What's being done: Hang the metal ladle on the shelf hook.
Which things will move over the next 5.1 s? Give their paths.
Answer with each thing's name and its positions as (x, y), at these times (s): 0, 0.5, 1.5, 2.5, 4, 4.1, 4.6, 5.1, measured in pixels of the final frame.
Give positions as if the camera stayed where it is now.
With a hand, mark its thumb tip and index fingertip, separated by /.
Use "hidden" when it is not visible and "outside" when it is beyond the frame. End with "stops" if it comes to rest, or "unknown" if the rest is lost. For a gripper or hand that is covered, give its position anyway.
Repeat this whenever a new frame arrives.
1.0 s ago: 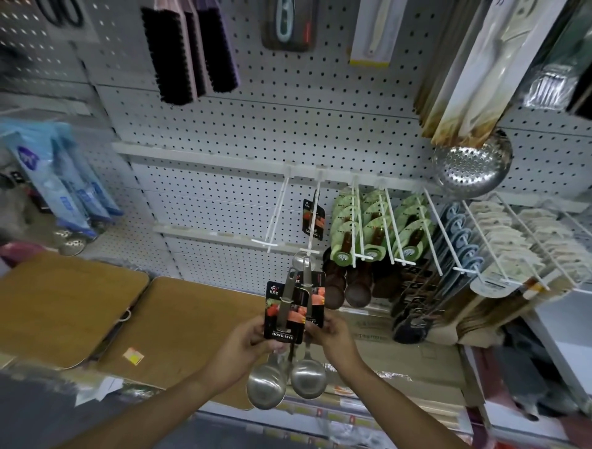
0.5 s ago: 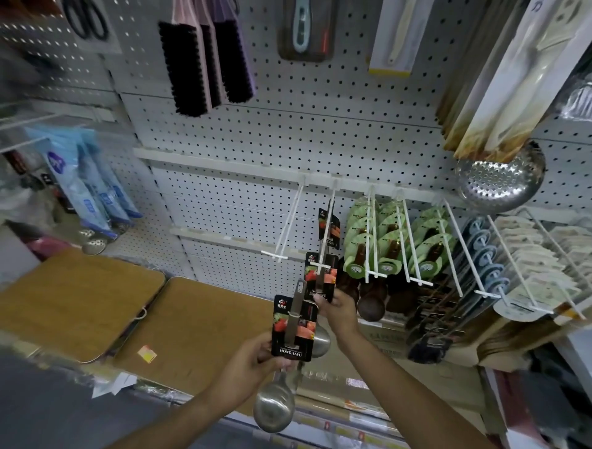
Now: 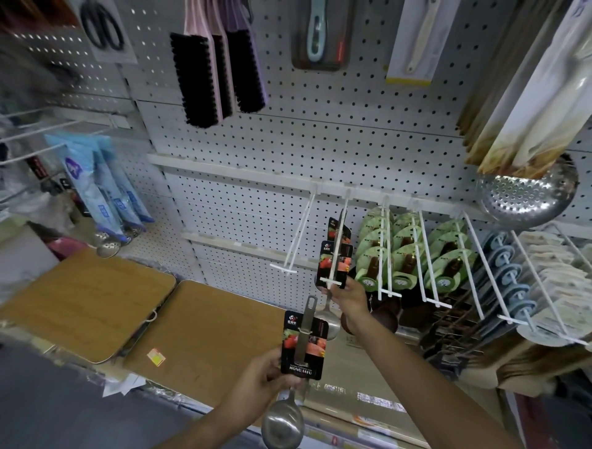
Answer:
metal ladle with black card: (331, 287) (332, 261) (332, 261) (332, 261) hidden hidden hidden hidden
metal ladle with black card: (298, 372) (298, 359) (315, 349) (320, 300) (334, 263) stops
left hand: (299, 377)/(302, 350) (301, 364)/(308, 342) (316, 356)/(318, 340) (325, 312)/(326, 296) (357, 296)/(367, 260) (355, 294)/(369, 254) (362, 269)/(379, 229) (369, 229)/(380, 215)
right hand: (327, 287)/(326, 282) (327, 336)/(310, 315) (323, 312)/(321, 313) (326, 281)/(326, 276) (434, 312)/(435, 285) (433, 303)/(433, 274) (442, 278)/(441, 235) (438, 254)/(428, 220)

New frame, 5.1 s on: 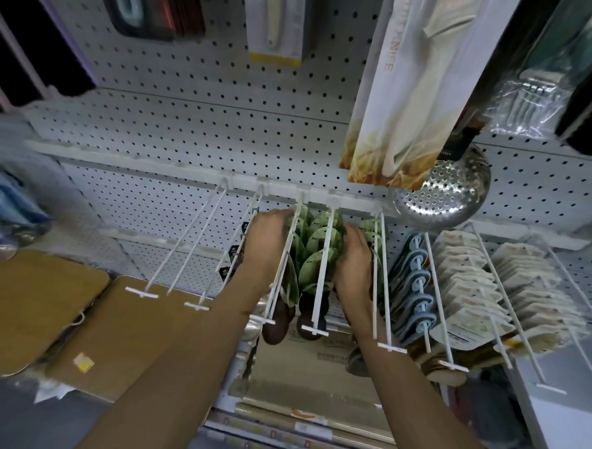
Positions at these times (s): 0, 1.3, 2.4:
left hand: (279, 232)/(294, 215) (269, 244)/(285, 243) (265, 270)/(278, 261)
right hand: (355, 257)/(347, 219) (345, 248)/(337, 254) (346, 279)/(344, 258)

